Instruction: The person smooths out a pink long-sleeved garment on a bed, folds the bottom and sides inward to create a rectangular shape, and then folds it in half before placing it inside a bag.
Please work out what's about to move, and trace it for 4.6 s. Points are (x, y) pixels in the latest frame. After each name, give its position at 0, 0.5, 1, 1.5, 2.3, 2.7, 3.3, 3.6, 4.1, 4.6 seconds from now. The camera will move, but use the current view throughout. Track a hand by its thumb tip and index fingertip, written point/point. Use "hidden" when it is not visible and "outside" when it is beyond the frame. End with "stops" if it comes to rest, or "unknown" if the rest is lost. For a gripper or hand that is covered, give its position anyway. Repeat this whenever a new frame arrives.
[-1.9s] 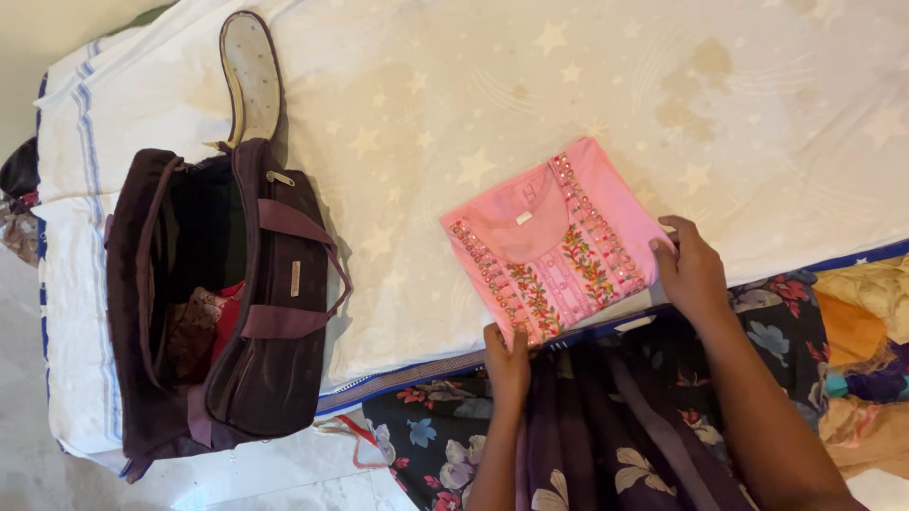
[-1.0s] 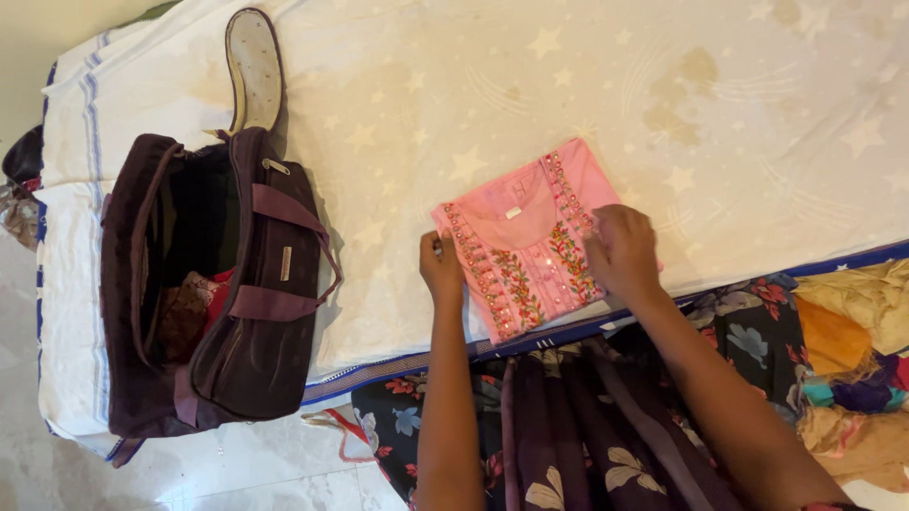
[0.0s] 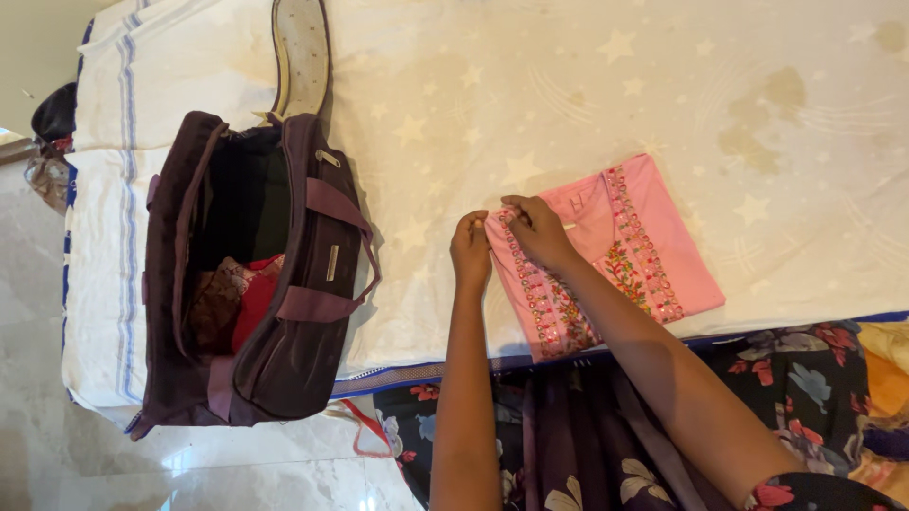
left hand: (480, 222)/(486, 217) (482, 223)/(488, 216) (487, 214)/(500, 217) (487, 212)/(485, 211) (479, 205)/(480, 198) (492, 220)/(483, 206) (544, 256)/(522, 223) (571, 290)/(551, 255) (534, 334)/(522, 331) (516, 336)/(519, 337)
right hand: (510, 221)/(507, 205) (502, 231)/(505, 218) (503, 211)/(507, 201) (504, 214)/(506, 203) (501, 316)/(498, 274) (523, 330)/(521, 286) (567, 334)/(568, 290) (598, 325)/(599, 286) (684, 266)/(701, 246) (699, 254)/(703, 250)

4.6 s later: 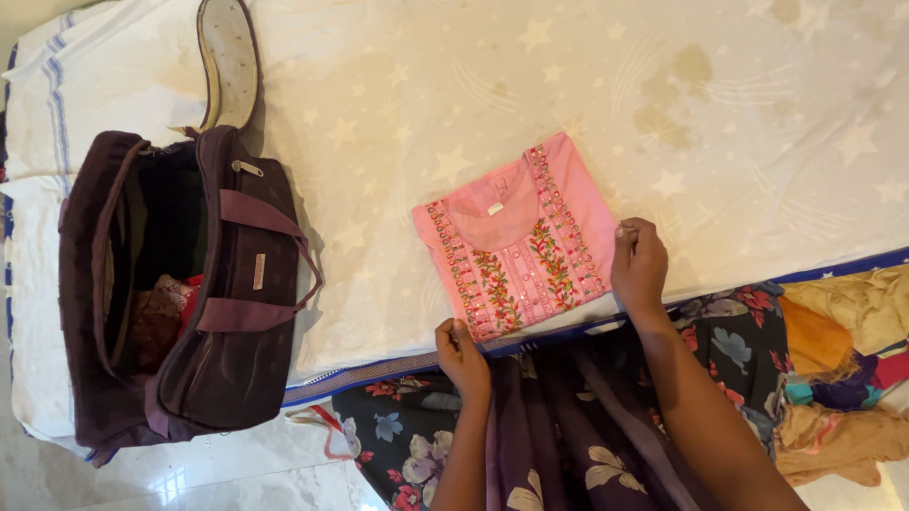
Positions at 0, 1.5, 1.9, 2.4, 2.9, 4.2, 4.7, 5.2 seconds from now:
left hand: (459, 323)/(463, 324) (521, 300)/(499, 275) (549, 318)/(532, 287) (606, 446)/(595, 422) (604, 397)/(587, 394) (581, 331)/(565, 301) (576, 325)/(556, 288) (501, 318)/(479, 299)
right hand: (621, 228)/(626, 224) (570, 265)/(570, 239) (567, 254)/(577, 217) (577, 254)/(609, 215) (560, 259)/(579, 221) (492, 245)/(490, 207) (471, 233)/(458, 220) (484, 256)/(471, 241)

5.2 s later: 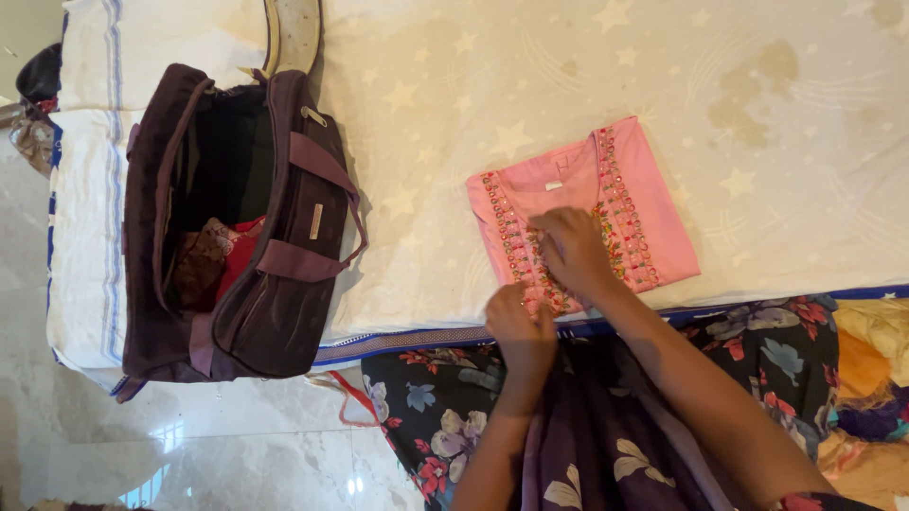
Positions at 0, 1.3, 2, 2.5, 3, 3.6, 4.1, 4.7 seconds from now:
left hand: (550, 304)/(530, 282) (508, 301)/(510, 306) (511, 300)/(498, 289) (541, 293)/(531, 259) (541, 294)/(527, 255) (621, 441)/(593, 413) (634, 453)/(598, 427) (631, 457)/(614, 421)
right hand: (541, 239)/(531, 222) (479, 190)/(480, 182) (479, 183)/(483, 175) (540, 309)/(538, 268) (561, 300)/(556, 255) (599, 280)/(613, 237) (598, 300)/(612, 260) (570, 314)/(583, 269)

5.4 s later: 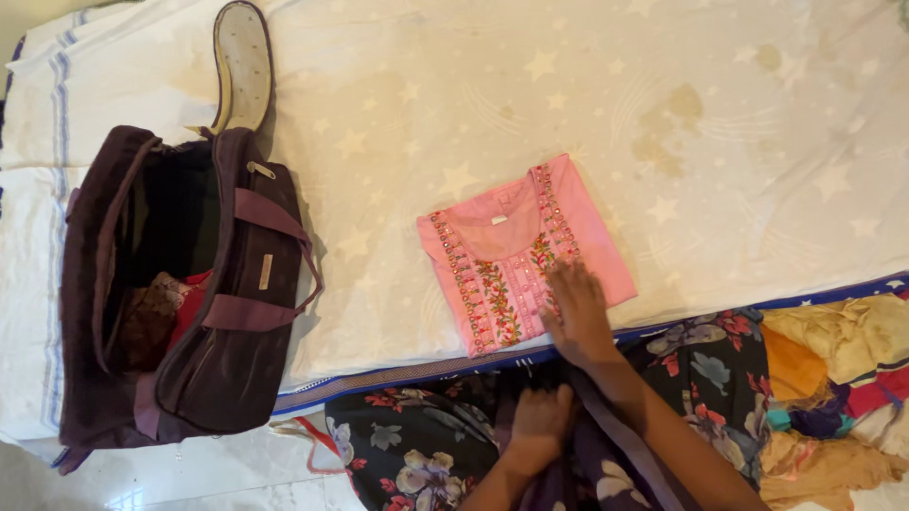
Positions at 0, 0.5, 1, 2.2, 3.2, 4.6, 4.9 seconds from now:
left hand: (581, 407)/(568, 402) (569, 310)/(557, 271) (571, 313)/(560, 271) (478, 337)/(463, 327) (463, 336)/(462, 340) (446, 304)/(427, 284) (451, 301)/(422, 292)
right hand: (546, 305)/(558, 268) (597, 254)/(608, 223) (552, 219)/(555, 186) (633, 285)/(642, 275) (616, 283)/(630, 274) (586, 279)/(614, 244) (587, 252)/(617, 230)

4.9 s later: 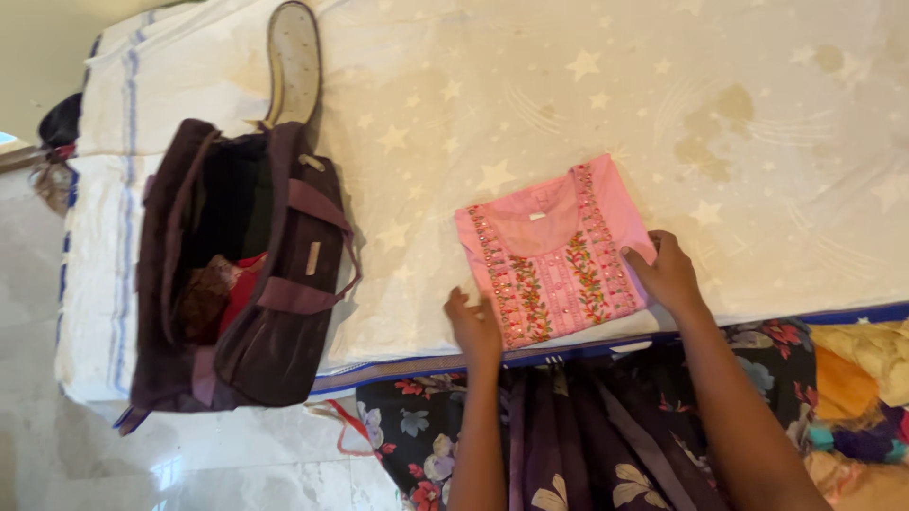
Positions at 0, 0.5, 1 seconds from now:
pink embroidered garment: (560, 254) (560, 260) (412, 204)
left hand: (486, 294)/(458, 284) (510, 280)/(466, 274) (364, 219)/(329, 192)
right hand: (625, 253)/(656, 233) (610, 249)/(616, 243) (424, 166)/(410, 155)

